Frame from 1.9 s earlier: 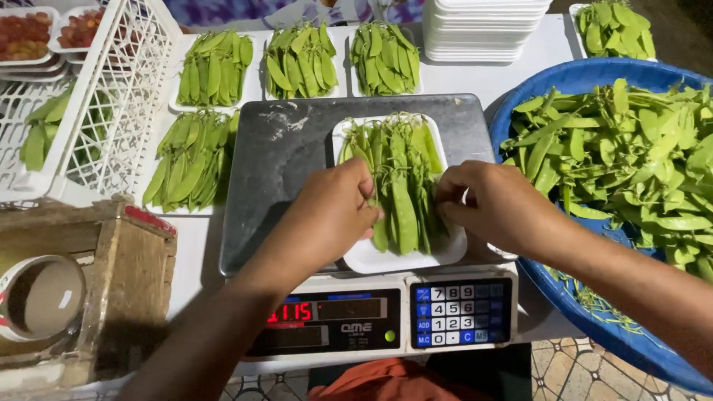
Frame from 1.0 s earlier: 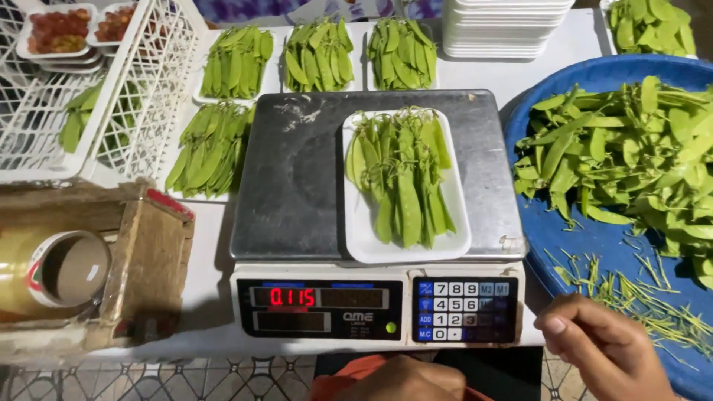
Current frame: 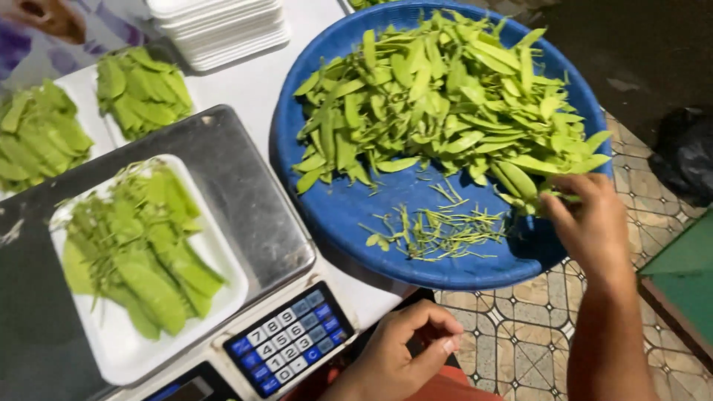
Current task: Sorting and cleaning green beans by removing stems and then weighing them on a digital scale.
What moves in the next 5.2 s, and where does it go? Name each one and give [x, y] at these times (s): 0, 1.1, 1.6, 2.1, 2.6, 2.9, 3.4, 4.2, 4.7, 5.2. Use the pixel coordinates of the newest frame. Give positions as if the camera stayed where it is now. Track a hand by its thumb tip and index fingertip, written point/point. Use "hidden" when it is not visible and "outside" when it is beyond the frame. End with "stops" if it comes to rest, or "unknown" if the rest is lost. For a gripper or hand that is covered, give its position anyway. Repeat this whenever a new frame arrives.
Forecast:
bunch of green pea pods: [524, 187] [481, 216] [457, 214] [471, 222] [460, 231] [448, 239] [450, 233] [454, 240] [451, 256] [458, 261]
left hand: [455, 340]/[458, 333] [489, 217]/[483, 194] [435, 191]/[447, 175] [493, 212]/[496, 203] [456, 201]/[469, 182] [445, 192]/[462, 183] [443, 194]/[452, 174] [450, 190]/[469, 186] [480, 205]/[492, 214] [498, 229]/[497, 227]
right hand: [543, 198]/[551, 181] [495, 236]/[490, 213] [505, 226]/[498, 211] [506, 221]/[484, 204] [499, 217]/[479, 209] [517, 187]/[512, 169] [512, 192]/[512, 187] [507, 222]/[502, 213] [494, 194]/[466, 185] [462, 205]/[466, 205]

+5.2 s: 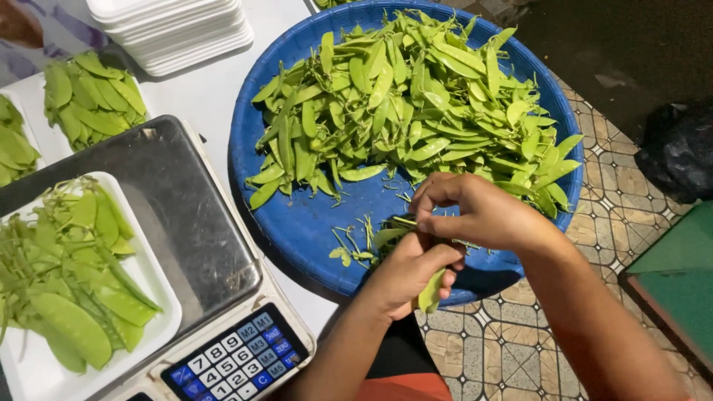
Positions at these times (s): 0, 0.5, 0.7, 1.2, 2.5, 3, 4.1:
bunch of green pea pods: [427, 278] [402, 248] [393, 248] [409, 245] [420, 246] [430, 263] [409, 238]
left hand: [460, 248]/[461, 245] [436, 232]/[423, 235] [441, 236]/[430, 239] [447, 235]/[445, 224] [447, 234]/[452, 235] [453, 240]/[440, 259] [442, 222]/[439, 244]
right hand: [419, 226]/[425, 225] [497, 188]/[492, 199] [494, 200]/[489, 211] [451, 231]/[456, 237] [463, 229]/[462, 236] [448, 240]/[450, 237] [455, 258]/[453, 268]

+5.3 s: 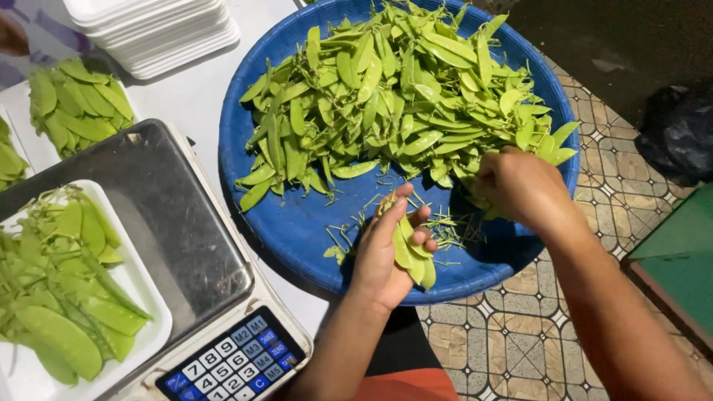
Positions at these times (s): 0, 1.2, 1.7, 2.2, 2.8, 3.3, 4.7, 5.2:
left hand: [403, 203]/[412, 190] [404, 205]/[425, 195] [402, 204]/[420, 196] [406, 207]/[418, 192] [408, 206]/[416, 190] [429, 214]/[432, 204] [432, 229]/[428, 205] [447, 235]/[439, 211]
right hand: [478, 190]/[484, 177] [471, 193]/[481, 189] [438, 224]/[436, 238] [461, 202]/[473, 194] [452, 230]/[455, 245] [439, 209]/[440, 197] [453, 228]/[450, 222] [466, 213]/[457, 212]

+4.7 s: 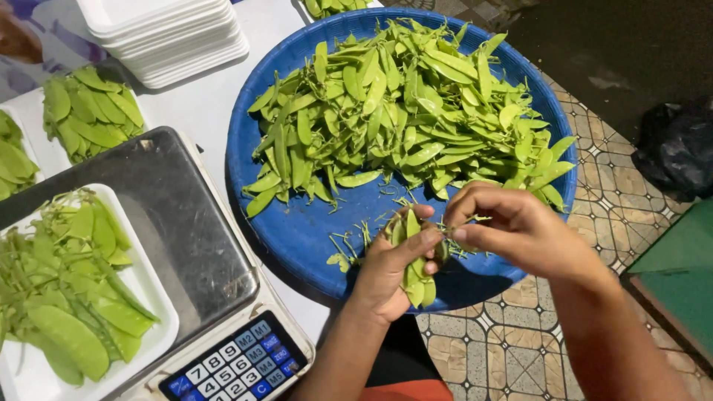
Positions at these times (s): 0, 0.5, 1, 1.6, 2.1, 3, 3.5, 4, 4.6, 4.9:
left hand: [434, 237]/[429, 213] [448, 243]/[440, 220] [443, 238]/[435, 218] [442, 240]/[434, 219] [417, 216]/[421, 204] [423, 222]/[427, 206] [413, 213]/[422, 202] [411, 213]/[421, 202] [398, 208]/[420, 205] [394, 204]/[423, 206]
right hand: [454, 236]/[451, 230] [467, 222]/[458, 220] [470, 231]/[458, 215] [510, 191]/[505, 155] [469, 232]/[467, 235] [467, 164]/[473, 160] [481, 212]/[486, 208] [440, 214]/[433, 217] [497, 233]/[501, 230] [470, 214]/[465, 210]

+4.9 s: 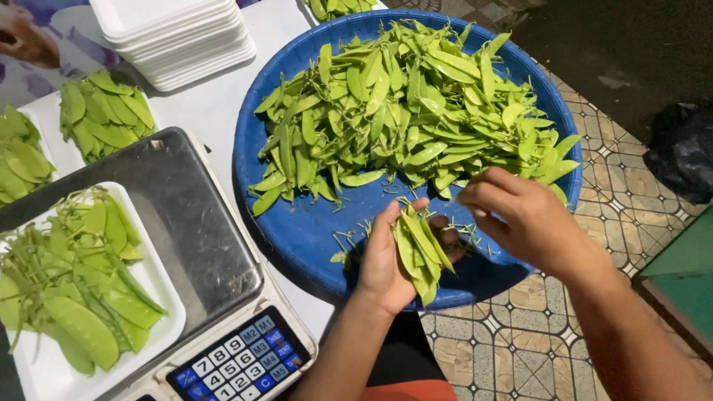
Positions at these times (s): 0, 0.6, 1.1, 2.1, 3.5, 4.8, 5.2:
left hand: [396, 202]/[426, 204] [417, 212]/[445, 210] [426, 213]/[447, 220] [437, 222]/[451, 224] [433, 224]/[439, 208] [445, 237]/[432, 213] [446, 241]/[434, 214]
right hand: [472, 212]/[466, 207] [451, 196]/[436, 190] [434, 210]/[430, 209] [440, 198]/[424, 198] [514, 190]/[515, 193] [456, 228]/[441, 215] [448, 220]/[442, 219]

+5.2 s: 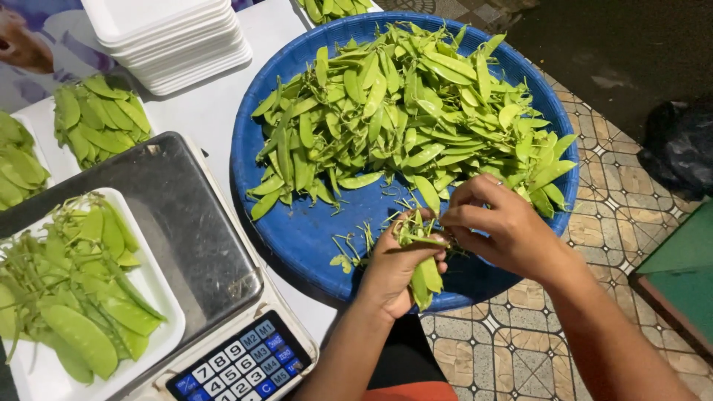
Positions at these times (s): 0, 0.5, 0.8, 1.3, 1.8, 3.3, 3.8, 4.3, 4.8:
bunch of green pea pods: [421, 258] [422, 257] [422, 258] [414, 251] [416, 254] [417, 258] [408, 251] [406, 249] [400, 246]
left hand: [445, 243]/[433, 216] [449, 251]/[440, 217] [448, 255]/[437, 215] [434, 232]/[412, 207] [422, 223]/[415, 204] [427, 228]/[419, 203] [404, 212]/[402, 198] [402, 211]/[402, 197] [414, 221]/[395, 195]
right hand: [446, 222]/[440, 220] [441, 237]/[446, 246] [461, 229]/[461, 234] [455, 243]/[453, 247] [434, 226]/[424, 223] [494, 185]/[491, 186] [494, 193]/[495, 176] [491, 187]/[497, 172] [466, 222]/[448, 211]

